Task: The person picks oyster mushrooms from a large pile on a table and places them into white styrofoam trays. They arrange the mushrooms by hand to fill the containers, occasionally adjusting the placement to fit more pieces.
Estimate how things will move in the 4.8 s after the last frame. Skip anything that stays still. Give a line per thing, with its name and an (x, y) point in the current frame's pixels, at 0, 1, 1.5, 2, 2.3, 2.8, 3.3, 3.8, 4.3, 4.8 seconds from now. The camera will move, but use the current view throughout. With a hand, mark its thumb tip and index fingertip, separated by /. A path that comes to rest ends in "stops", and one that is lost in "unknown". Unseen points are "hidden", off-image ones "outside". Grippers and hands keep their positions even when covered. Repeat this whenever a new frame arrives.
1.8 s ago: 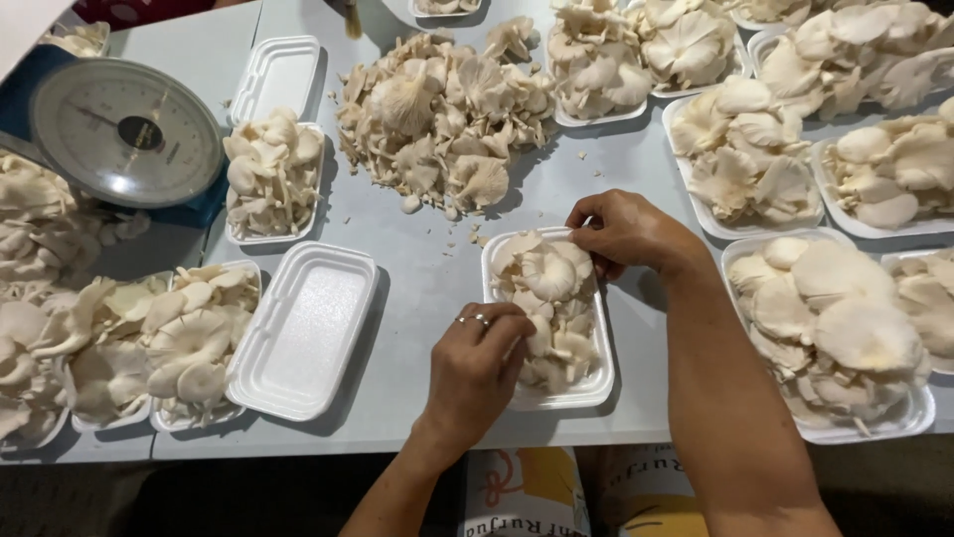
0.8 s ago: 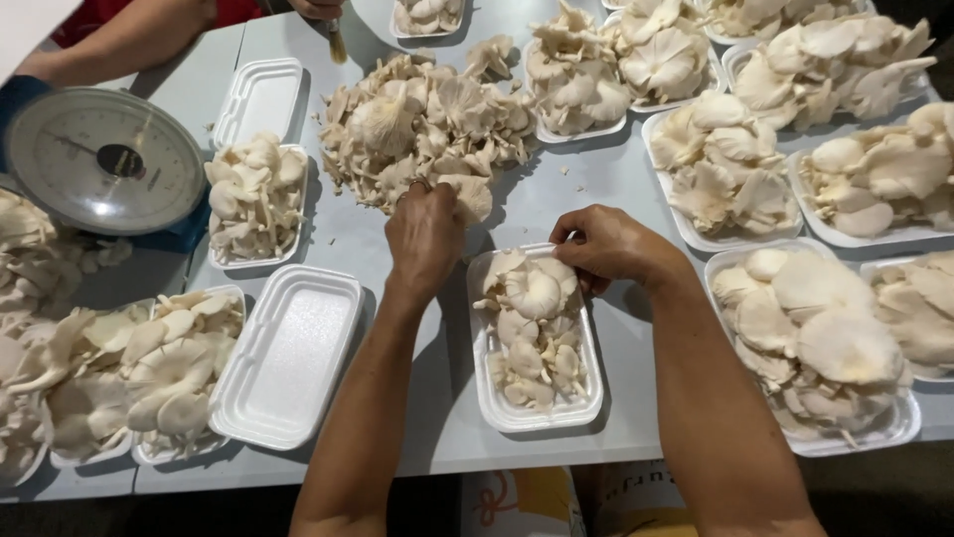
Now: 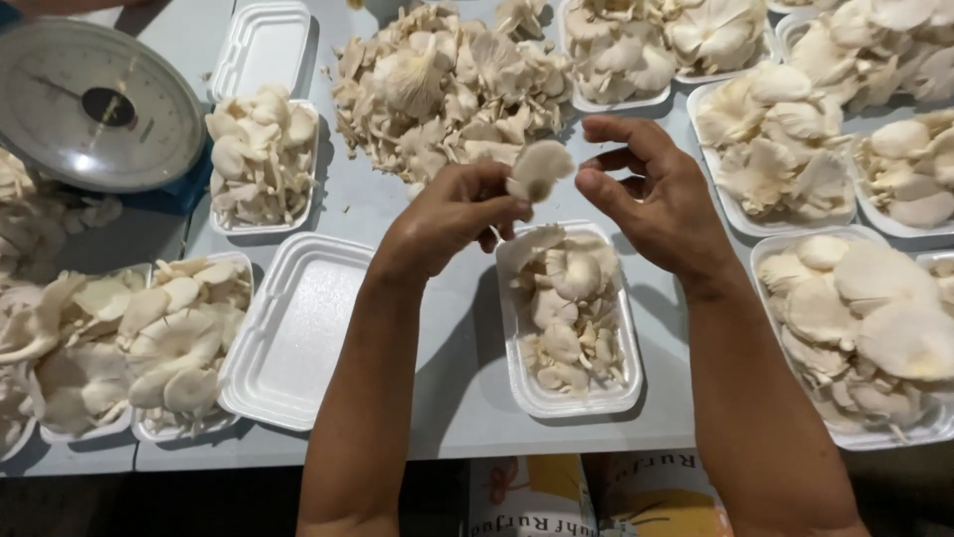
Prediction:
broad oyster mushroom: (540, 169) (569, 303) stops
oyster mushroom cluster: hidden (500, 158) (493, 156) (580, 189) (558, 291) (526, 317) stops
fan-shaped oyster mushroom: hidden hidden hidden hidden hidden hidden hidden (494, 181) (543, 190) (600, 201)
left hand: (526, 207)/(530, 199) (476, 168)/(496, 131) (465, 158)/(470, 133) (567, 207)/(571, 181) (501, 166)/(514, 170) (487, 249)/(480, 240) (494, 330)/(481, 305) (485, 322)/(472, 304) (489, 181)/(499, 176) (566, 208)/(565, 207)
right hand: (581, 175)/(590, 125) (576, 287)/(595, 286) (593, 185)/(598, 194) (593, 177)/(593, 161) (558, 262)/(548, 258) (530, 311)/(524, 289) (544, 296)/(540, 284) (602, 228)/(602, 225) (604, 197)/(607, 196) (615, 191)/(605, 181)

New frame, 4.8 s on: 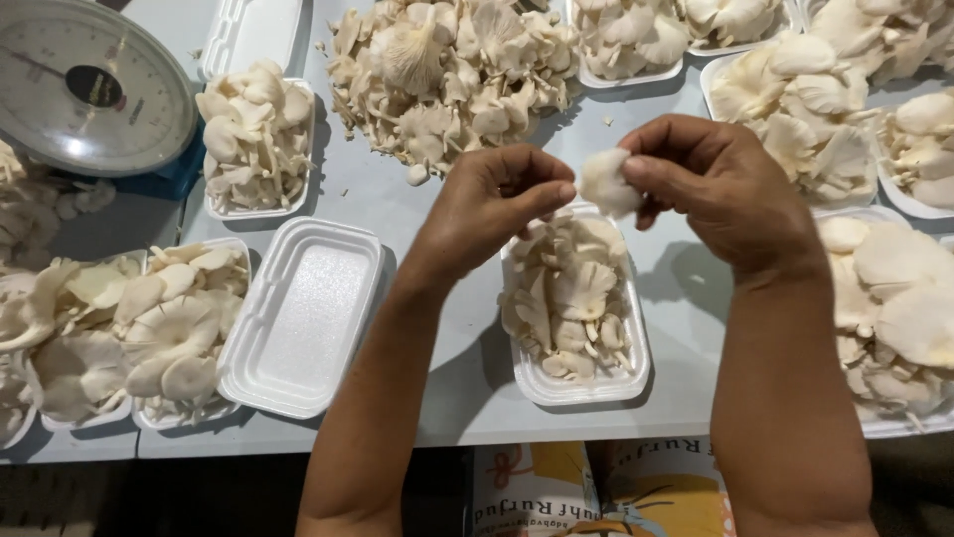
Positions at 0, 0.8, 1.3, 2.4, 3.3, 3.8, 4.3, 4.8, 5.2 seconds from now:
fan-shaped oyster mushroom: (608, 182) (579, 287) (563, 343) stops
small oyster mushroom: hidden hidden (486, 141) (620, 352) (615, 337) stops
left hand: (573, 190)/(571, 189) (411, 143)/(426, 147) (460, 136)/(467, 129) (516, 327)/(509, 322) (501, 314)/(485, 278) (592, 380)/(533, 306) (584, 371)/(532, 300) (593, 370)/(538, 301) (523, 342)/(484, 280)
right hand: (624, 171)/(614, 161) (557, 340)/(570, 348) (567, 202)/(568, 194) (632, 338)/(614, 328) (627, 374)/(636, 336) (608, 388)/(616, 318) (633, 379)/(647, 310) (624, 373)/(641, 312) (641, 375)/(657, 320)

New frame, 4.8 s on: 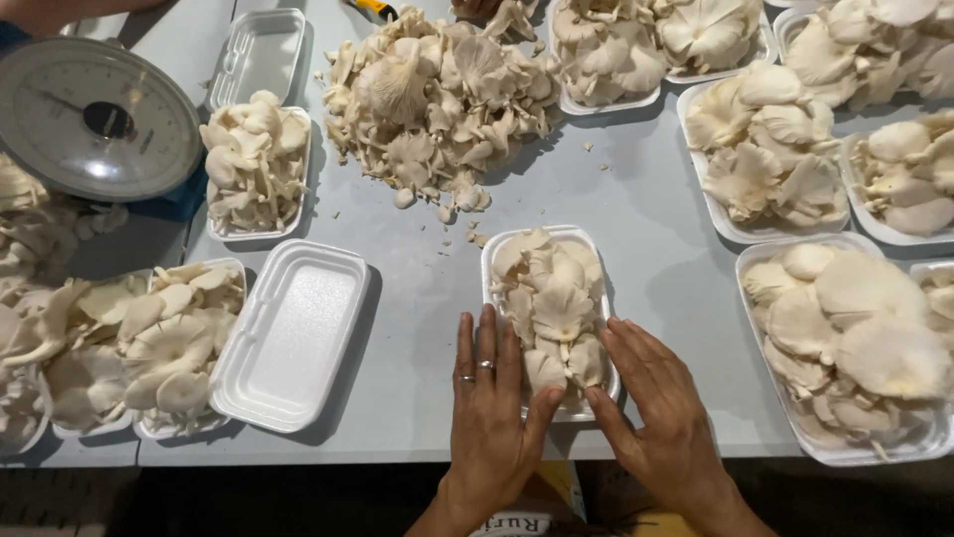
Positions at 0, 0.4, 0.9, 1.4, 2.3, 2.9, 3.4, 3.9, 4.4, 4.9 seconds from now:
left hand: (558, 389)/(508, 321) (489, 361)/(458, 301) (395, 171)/(392, 115) (382, 180)/(393, 155) (527, 305)/(559, 297) (532, 262)/(540, 276) (517, 244)/(523, 268) (509, 254)/(507, 278) (457, 151)/(458, 147) (448, 162)/(464, 157)
right hand: (591, 393)/(605, 334) (606, 395)/(620, 342) (571, 424)/(601, 335) (567, 386)/(596, 298) (564, 387)/(587, 301) stops

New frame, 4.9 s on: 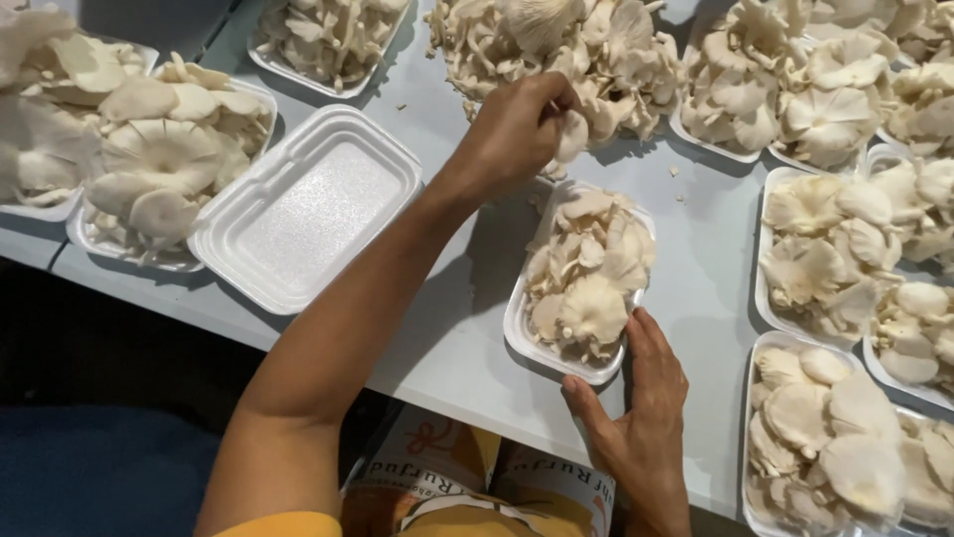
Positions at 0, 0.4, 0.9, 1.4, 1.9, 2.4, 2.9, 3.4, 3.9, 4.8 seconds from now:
round-capped oyster mushroom: (571, 136) (581, 259) (578, 267) stops
small pale oyster mushroom: hidden hidden hidden hidden hidden (604, 154) (594, 217) (590, 222) (599, 224) (583, 221)
left hand: (562, 113)/(578, 117) (581, 234)/(631, 233) (589, 227)/(625, 233) (594, 215)/(598, 230) (614, 99)/(607, 109) (602, 136)/(610, 135) (587, 212)/(596, 198) (582, 213)/(587, 206) (581, 228)/(592, 219) (569, 116)/(585, 112)
right hand: (572, 383)/(630, 319) (570, 382)/(629, 319) (571, 383)/(627, 318) (572, 383)/(629, 319) (572, 381)/(631, 316) (577, 383)/(634, 316) (681, 269)/(728, 211) (622, 225)/(640, 192) (634, 227)/(627, 211) (679, 207)/(672, 192)

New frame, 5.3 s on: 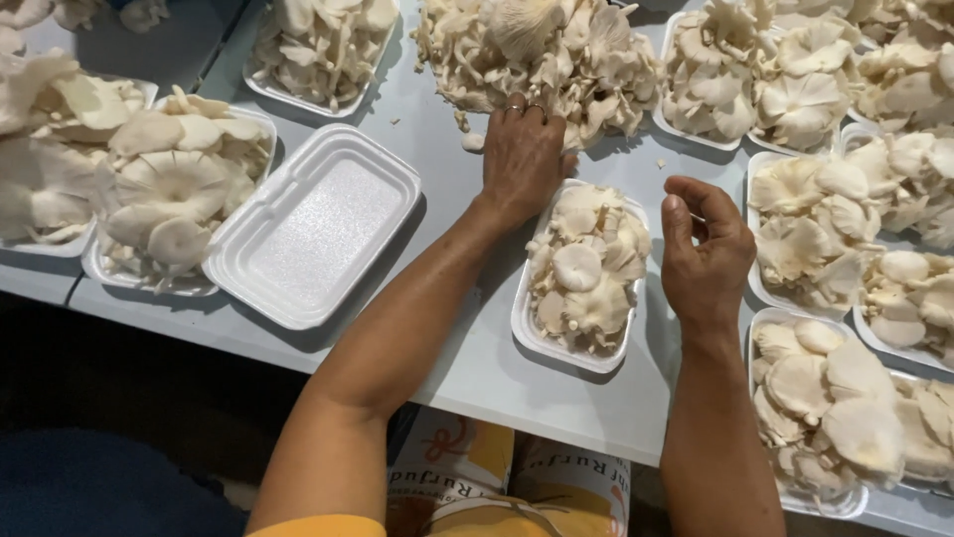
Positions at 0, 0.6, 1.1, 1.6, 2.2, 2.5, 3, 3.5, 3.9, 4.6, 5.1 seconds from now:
flat oyster mushroom piece: hidden (664, 200) (616, 207) (579, 212) (579, 212) (579, 212) hidden hidden hidden hidden hidden
round white oyster mushroom: hidden hidden hidden hidden hidden hidden (606, 124) (664, 233) (609, 242) (636, 242) (621, 244)
left hand: (576, 159)/(557, 132) (660, 201)/(645, 215) (651, 201)/(658, 184) (572, 158)/(586, 135) (541, 147)/(549, 121) (563, 116)/(567, 106) (596, 115)/(601, 111) (638, 153)/(648, 143) (634, 139)/(658, 161) (653, 163)/(665, 184) (626, 132)/(658, 174)
right hand: (673, 199)/(671, 184) (686, 197)/(681, 184) (622, 240)/(620, 228) (625, 236)/(632, 227) (674, 210)/(669, 208) (657, 216)/(652, 207) (715, 191)/(705, 173) (682, 220)/(670, 200) (611, 231)/(627, 208) (611, 228)/(611, 220) (600, 237)/(601, 222)

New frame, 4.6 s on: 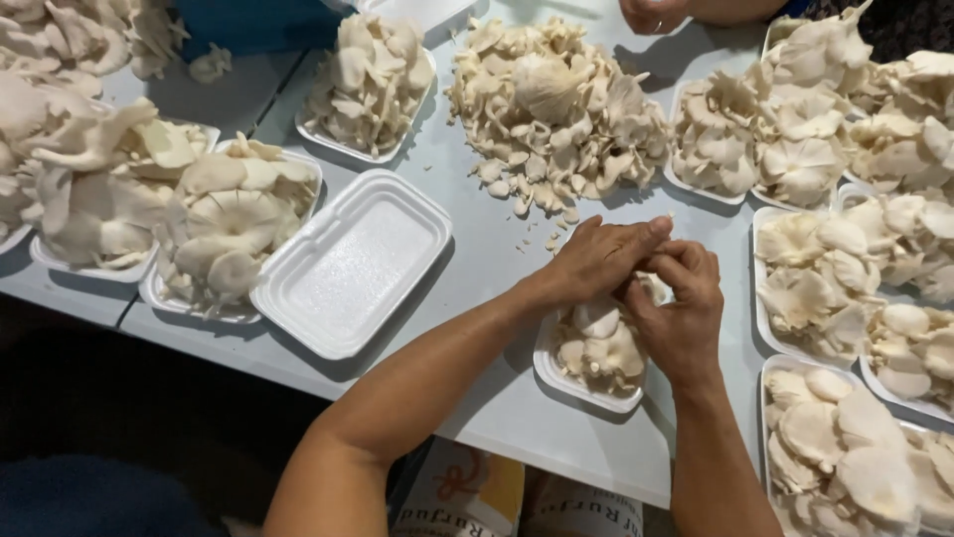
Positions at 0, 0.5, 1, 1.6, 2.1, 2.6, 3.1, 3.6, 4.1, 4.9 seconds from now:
round white oyster mushroom: (650, 288) (635, 289) (621, 291) stops
thin white oyster mushroom: hidden hidden hidden hidden hidden hidden (661, 265) (654, 286) hidden hidden
tiny oyster mushroom piece: hidden hidden hidden hidden hidden hidden (643, 199) (643, 199) (654, 199) (703, 251)
left hand: (670, 219)/(678, 236) (646, 191)/(671, 226) (657, 211)/(669, 238) (615, 182)/(637, 216) (592, 175)/(625, 211) (603, 171)/(640, 209) (616, 185)/(643, 204) (672, 273)/(662, 277) (655, 284)/(658, 265) (639, 205)/(657, 225)
right hand: (627, 274)/(628, 267) (619, 282)/(620, 269) (657, 259)/(653, 256) (671, 175)/(666, 170) (612, 91)/(634, 71) (698, 126)/(695, 104) (686, 277)/(691, 266) (653, 281)/(657, 274) (660, 197)/(678, 200) (711, 247)/(711, 232)

